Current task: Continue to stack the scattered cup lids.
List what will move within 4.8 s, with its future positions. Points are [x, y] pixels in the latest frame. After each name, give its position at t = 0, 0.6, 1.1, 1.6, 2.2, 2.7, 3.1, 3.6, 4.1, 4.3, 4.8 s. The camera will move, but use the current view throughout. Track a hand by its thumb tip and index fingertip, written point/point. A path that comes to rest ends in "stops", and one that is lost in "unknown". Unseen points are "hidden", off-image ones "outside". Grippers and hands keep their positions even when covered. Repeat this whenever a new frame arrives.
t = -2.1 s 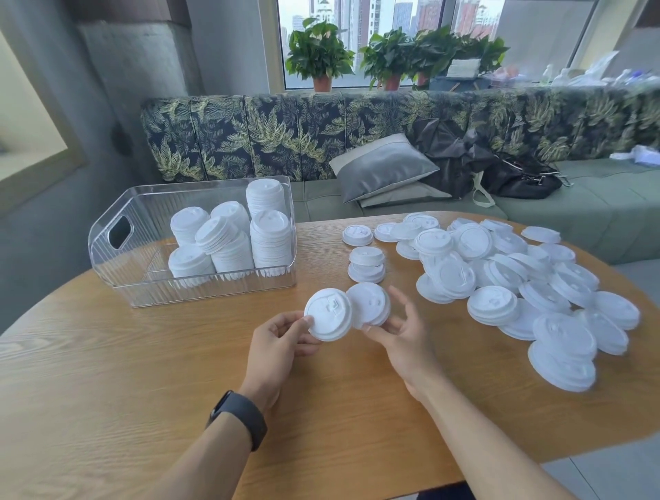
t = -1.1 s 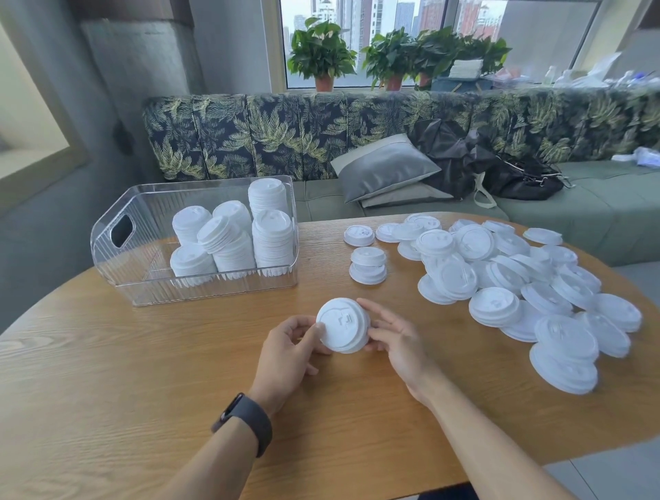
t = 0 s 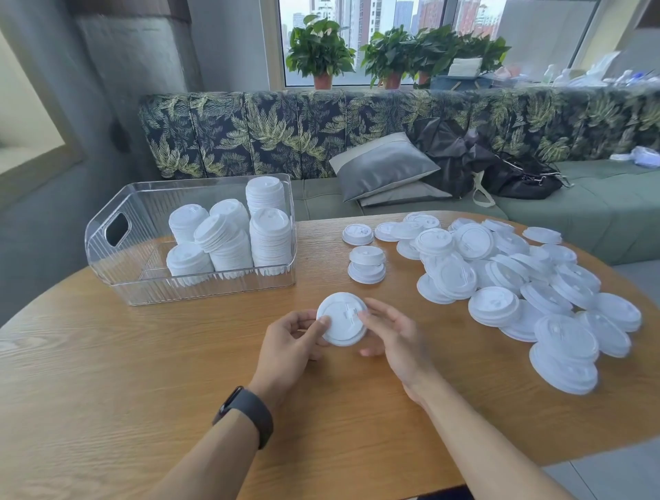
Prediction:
stack of white cup lids: [341, 319] [334, 275] [334, 266] [330, 293] [333, 330] [346, 340] [351, 343] [344, 336] [345, 336] [345, 337] [339, 338]
white cup lid: [367, 256] [367, 256] [366, 252] [373, 278] [369, 329] [372, 338] hidden hidden hidden hidden hidden
left hand: [326, 317]/[324, 315] [321, 276]/[318, 278] [320, 267]/[318, 269] [310, 296]/[313, 297] [313, 332]/[316, 333] [324, 338]/[328, 337] [329, 339]/[331, 340] [324, 335]/[324, 333] [326, 332]/[327, 331] [328, 332]/[328, 334] [320, 327]/[323, 332]
right hand: [361, 311]/[362, 301] [365, 269]/[386, 254] [355, 257]/[378, 243] [361, 299]/[380, 262] [388, 329]/[371, 315] [380, 326]/[372, 319] [375, 331]/[363, 324] [351, 342]/[359, 319] [357, 345]/[359, 321] [359, 349]/[358, 321] [353, 350]/[354, 327]

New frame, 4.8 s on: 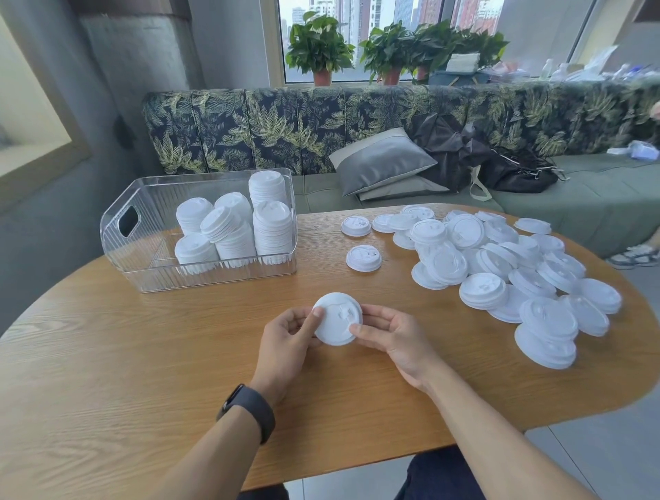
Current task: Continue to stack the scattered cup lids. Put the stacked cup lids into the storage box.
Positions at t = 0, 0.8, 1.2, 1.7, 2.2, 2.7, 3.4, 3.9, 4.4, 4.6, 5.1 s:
stack of white cup lids: [337, 319] [338, 317] [324, 309] [299, 328] [251, 320] [229, 317] [185, 261] [168, 231] [161, 223] [163, 226] [169, 244]
left hand: [320, 308]/[323, 314] [319, 314]/[321, 314] [341, 333]/[303, 289] [320, 352]/[291, 296] [270, 343]/[240, 298] [241, 342]/[216, 294] [207, 282]/[170, 245] [182, 244]/[154, 221] [173, 237]/[147, 218] [165, 239]/[148, 220] [176, 250]/[155, 230]
right hand: [350, 329]/[351, 309] [355, 315]/[354, 307] [340, 309]/[337, 302] [308, 304]/[298, 307] [259, 309]/[259, 303] [239, 299]/[236, 300] [248, 286]/[241, 300] [254, 283]/[247, 298] stops

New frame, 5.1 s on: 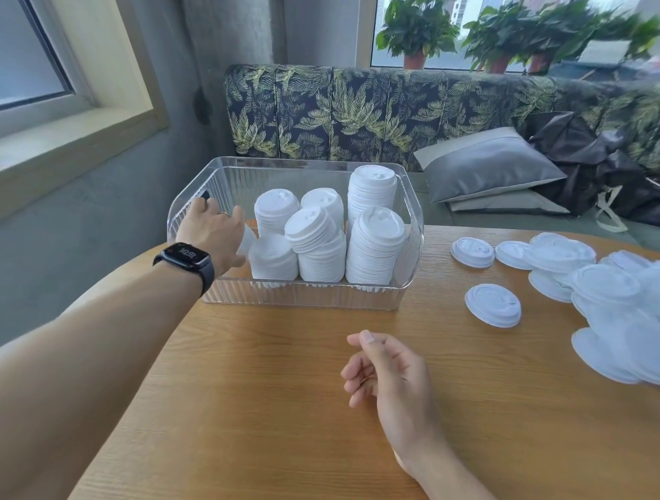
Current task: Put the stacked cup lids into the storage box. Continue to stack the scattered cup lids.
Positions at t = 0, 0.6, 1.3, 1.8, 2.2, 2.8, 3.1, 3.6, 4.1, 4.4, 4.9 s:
white cup lid stack: [493, 305] [493, 305] [493, 305] [493, 305] [493, 305] [491, 297] [457, 261] [443, 246] [464, 268] [470, 316] [492, 410]
white cup lid: [472, 253] [472, 253] [472, 253] [472, 253] [472, 253] [472, 253] [472, 253] [469, 246] [485, 273] [499, 328] [514, 403]
left hand: [249, 251]/[229, 225] [253, 254]/[224, 221] [252, 213]/[251, 234] [418, 366]/[395, 416] [473, 385]/[459, 394] [504, 318]/[478, 264] [479, 271]/[444, 238] [464, 253]/[428, 231] [488, 277]/[450, 251] [506, 336]/[463, 294] [546, 462]/[476, 372]
right hand: [364, 335]/[346, 347] [360, 334]/[345, 347] [363, 344]/[352, 353] [505, 391]/[499, 401] [548, 393]/[544, 383] [503, 284]/[510, 270] [500, 263]/[500, 251] [459, 244]/[495, 229] [469, 282]/[494, 252] [483, 339]/[518, 307] [501, 442]/[511, 378]

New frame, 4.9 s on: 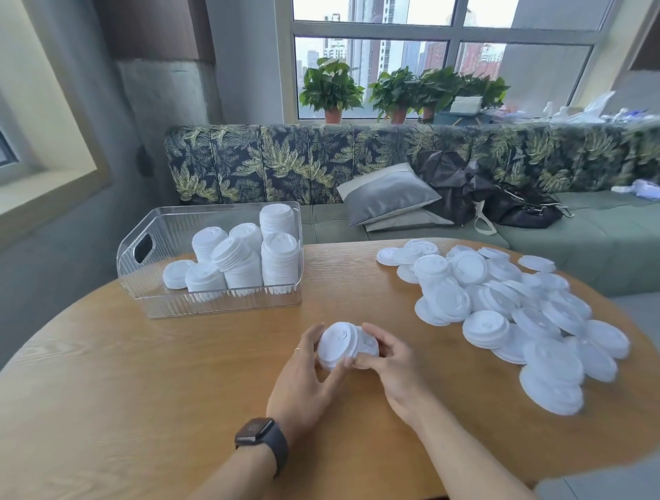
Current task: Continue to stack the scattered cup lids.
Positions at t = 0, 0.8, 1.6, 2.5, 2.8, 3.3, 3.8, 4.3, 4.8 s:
white cup lid stack: [337, 344] [344, 350] [343, 351] [347, 346] [347, 337] [403, 326] [408, 299] [395, 307] [358, 317]
white cup lid: [450, 300] [450, 300] [450, 300] [450, 300] [450, 300] [450, 300] [445, 308] [402, 306] [402, 306]
left hand: [354, 359]/[328, 323] [360, 372]/[333, 326] [361, 375]/[327, 327] [330, 344]/[330, 350] [330, 337]/[330, 343] [389, 324]/[386, 329] [398, 298]/[396, 306] [383, 307]/[383, 315] [344, 317]/[345, 326]
right hand: [346, 364]/[361, 330] [370, 341]/[372, 328] [359, 341]/[345, 341] [359, 340]/[351, 331] [379, 330]/[375, 330] [454, 331]/[467, 311] [441, 310]/[474, 290] [422, 322]/[438, 314] [382, 312]/[421, 291]

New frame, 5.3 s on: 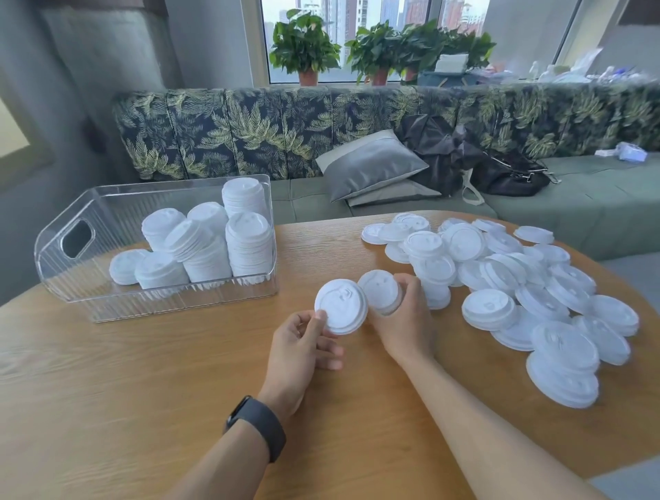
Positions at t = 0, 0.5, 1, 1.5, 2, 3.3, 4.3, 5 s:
white cup lid stack: [340, 306] [313, 312] [325, 314] [322, 316] [326, 335] [364, 305] [338, 320] [307, 325]
white cup lid: [379, 292] [348, 311] [347, 311] hidden hidden hidden hidden hidden
white cup lid: [435, 296] [435, 296] [435, 296] [435, 296] [435, 296] [430, 293] [386, 318] [337, 318]
left hand: [323, 310]/[327, 318] [297, 319]/[303, 327] [303, 320]/[312, 328] [304, 324]/[308, 326] [305, 314]/[322, 328] [345, 296]/[352, 312] [317, 313]/[329, 332] [282, 319]/[299, 338]
right hand: [361, 305]/[391, 282] [329, 343]/[354, 303] [332, 346]/[352, 307] [328, 326]/[331, 313] [342, 326]/[332, 328] [419, 298]/[444, 283] [359, 333]/[394, 303] [329, 346]/[341, 313]

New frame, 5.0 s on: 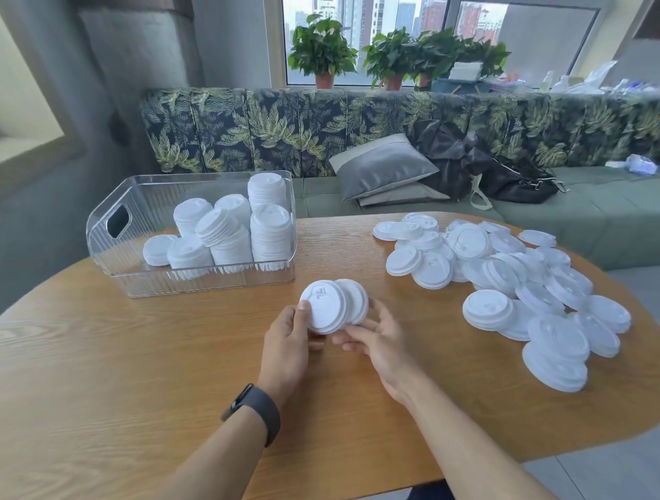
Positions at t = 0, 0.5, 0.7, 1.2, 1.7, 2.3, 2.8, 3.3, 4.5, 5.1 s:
white cup lid stack: [324, 306] [329, 309] [328, 310] [331, 315] [333, 325] [339, 318] [361, 297] [377, 284] [337, 314] [328, 323]
white cup lid: [432, 270] [432, 270] [432, 270] [432, 270] [432, 270] [432, 270] [432, 270] [434, 268] [366, 305] [349, 322]
left hand: [302, 300]/[316, 318] [305, 303]/[319, 317] [305, 303]/[319, 317] [310, 304]/[314, 308] [316, 298]/[318, 328] [323, 306]/[329, 319] [344, 286]/[348, 301] [362, 271]/[364, 289] [316, 306]/[331, 321] [305, 316]/[319, 331]
right hand: [344, 325]/[355, 297] [334, 338]/[334, 320] [359, 309]/[331, 317] [355, 304]/[333, 310] [345, 317]/[335, 326] [355, 309]/[345, 311] [423, 295]/[441, 276] [413, 281]/[448, 268] [354, 333]/[360, 318] [357, 322]/[346, 318]

